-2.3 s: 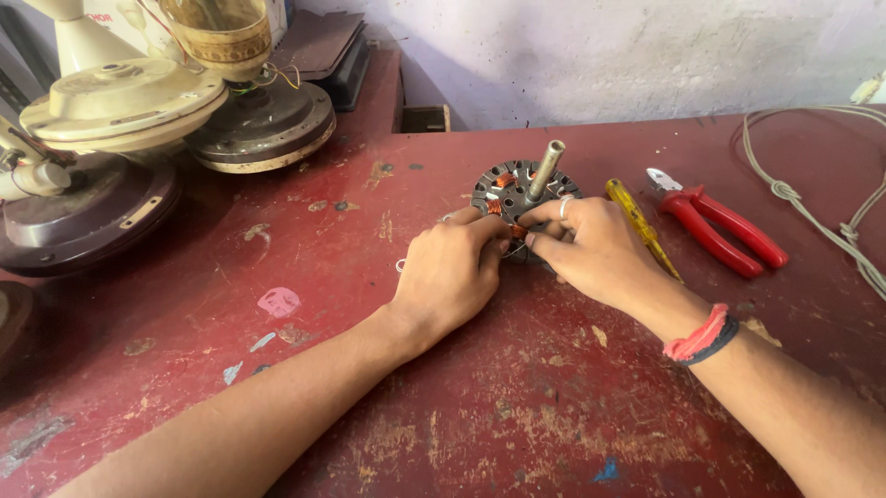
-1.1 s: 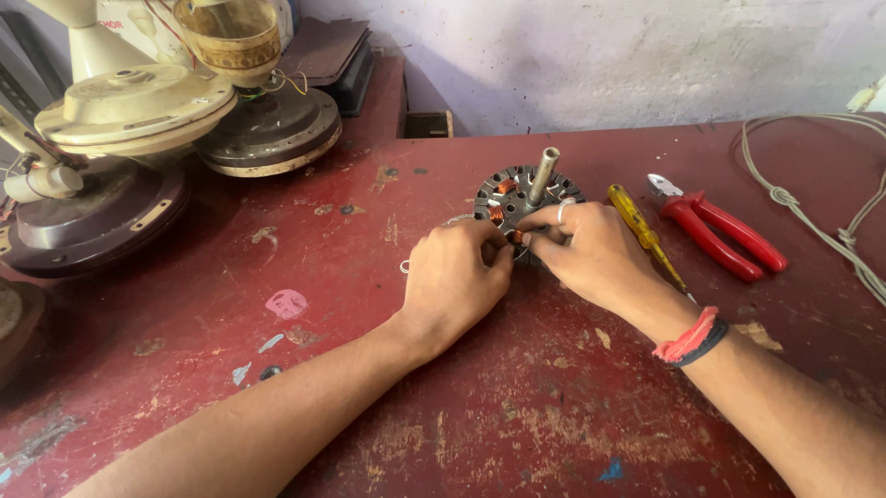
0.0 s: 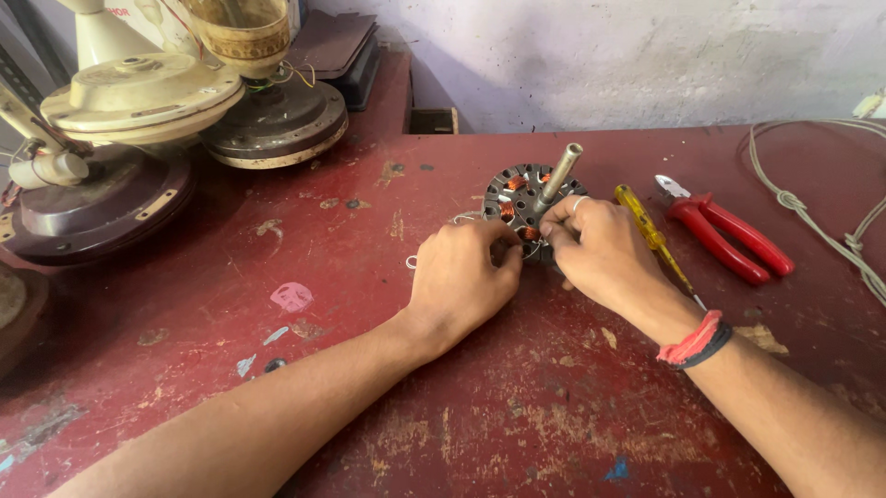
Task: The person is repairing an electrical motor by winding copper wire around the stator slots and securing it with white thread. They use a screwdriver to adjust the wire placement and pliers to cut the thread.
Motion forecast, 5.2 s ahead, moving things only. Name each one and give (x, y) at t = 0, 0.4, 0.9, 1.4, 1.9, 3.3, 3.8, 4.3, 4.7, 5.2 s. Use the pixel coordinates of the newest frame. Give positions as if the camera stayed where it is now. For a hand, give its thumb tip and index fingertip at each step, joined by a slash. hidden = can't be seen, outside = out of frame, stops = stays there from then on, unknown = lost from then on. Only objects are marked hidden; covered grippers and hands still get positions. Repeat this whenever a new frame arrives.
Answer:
length of white thread: (529, 250) (515, 239) (522, 236) (519, 245) (522, 256) (524, 243) (514, 233) (513, 240) (521, 298) (545, 278)
left hand: (516, 251)/(510, 248) (521, 264)/(516, 261) (539, 296)/(546, 290) (509, 236)/(518, 213) (524, 261)/(536, 203) (525, 248)/(528, 240) (506, 230)/(515, 231) (498, 228)/(502, 229) (499, 252)/(488, 255) (559, 379)/(574, 359)
right hand: (546, 228)/(545, 232) (559, 217)/(557, 223) (539, 232)/(537, 233) (532, 251)/(528, 260) (541, 242)/(537, 256) (545, 227)/(537, 229) (525, 266)/(526, 255) (526, 258)/(524, 246) (505, 469)/(507, 466) (584, 376)/(618, 427)

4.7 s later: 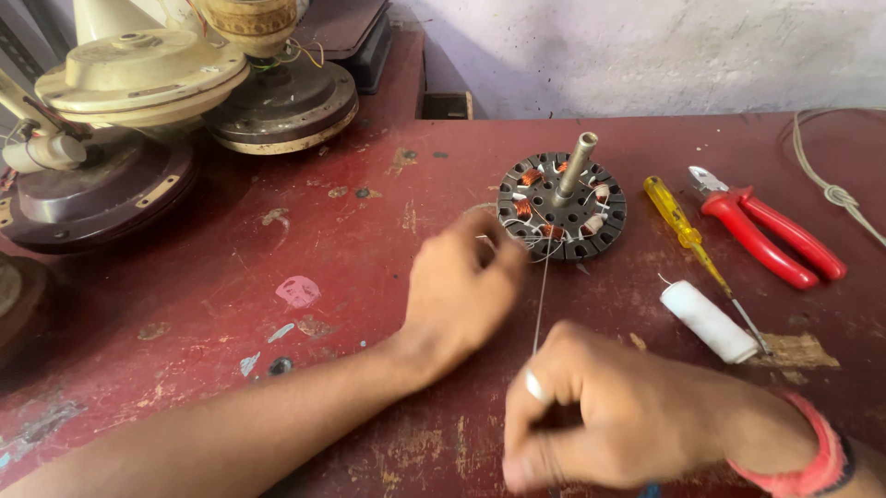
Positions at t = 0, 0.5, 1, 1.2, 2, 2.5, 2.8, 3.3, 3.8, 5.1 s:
length of white thread: (541, 297) (570, 278) (566, 284) (581, 347) (584, 298) (562, 348) (546, 364) (537, 365) (527, 367) (520, 352)
left hand: (517, 247)/(505, 250) (581, 385)/(598, 364) outside/(615, 492) (559, 271)/(545, 296) (609, 458)/(593, 460) (546, 233)/(531, 254) (589, 296)/(545, 294) (553, 287)/(547, 289) (539, 285)/(554, 278) (527, 272)/(536, 273)
right hand: (523, 483)/(525, 478) (620, 393)/(654, 449) (556, 328)/(585, 350) (612, 438)/(624, 449) (582, 292)/(602, 317) (578, 387)/(603, 397) (567, 463)/(571, 465) outside (595, 405)/(593, 406) (578, 237)/(562, 221)

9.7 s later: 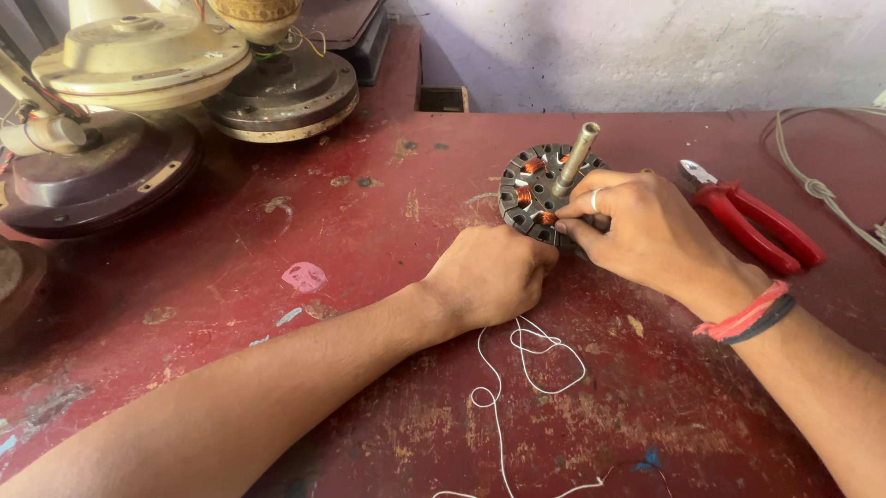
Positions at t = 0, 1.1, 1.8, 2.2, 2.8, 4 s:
length of white thread: (521, 346) (500, 344) (504, 344) (501, 338) (503, 341) (628, 334)
left hand: (533, 272)/(536, 276) (535, 273)/(533, 278) (537, 280)/(516, 290) (521, 230)/(521, 244) (505, 221)/(507, 226) (600, 374)/(586, 378)
right hand: (569, 228)/(557, 213) (556, 229)/(558, 214) (591, 242)/(576, 223) (556, 286)/(547, 278) outside/(587, 487) (709, 131)/(698, 142)

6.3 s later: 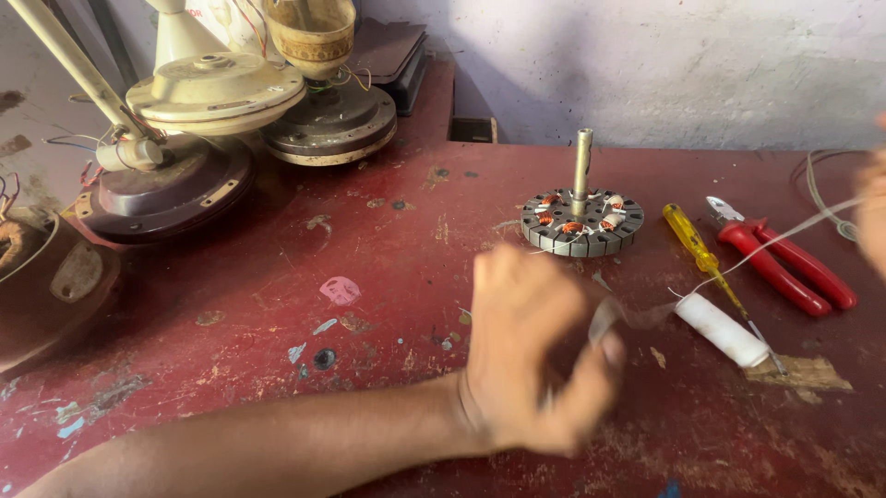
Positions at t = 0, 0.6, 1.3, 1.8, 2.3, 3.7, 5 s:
length of white thread: (651, 315) (486, 270) (553, 309) (582, 335) (536, 332) (426, 281) (423, 278)
left hand: (608, 355)/(603, 316) (594, 283)/(605, 275) (639, 432)/(644, 421) (559, 285)/(556, 262) (587, 486)/(622, 488) (571, 272)/(574, 303) (533, 228)/(523, 252)
right hand: (865, 117)/(863, 107) (604, 282)/(583, 263) (734, 183)/(747, 147) (710, 185)/(710, 175) (680, 201)/(667, 198) (587, 263)/(572, 261) (618, 244)/(616, 218)

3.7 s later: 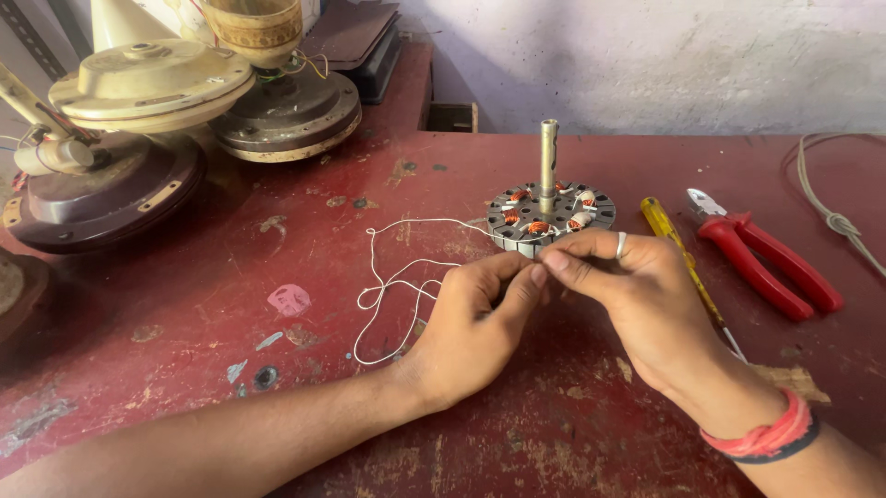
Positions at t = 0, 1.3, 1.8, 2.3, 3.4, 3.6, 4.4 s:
left hand: (541, 273)/(545, 306) (500, 227)/(492, 251) (514, 254)/(503, 277) (526, 264)/(525, 274) (510, 255)/(515, 297) (505, 252)/(506, 281) (537, 262)/(514, 286)
right hand: (558, 263)/(544, 261) (592, 242)/(591, 214) (566, 281)/(559, 246) (560, 296)/(546, 259) (564, 294)/(558, 280) (558, 294)/(558, 281) (562, 277)/(558, 238)

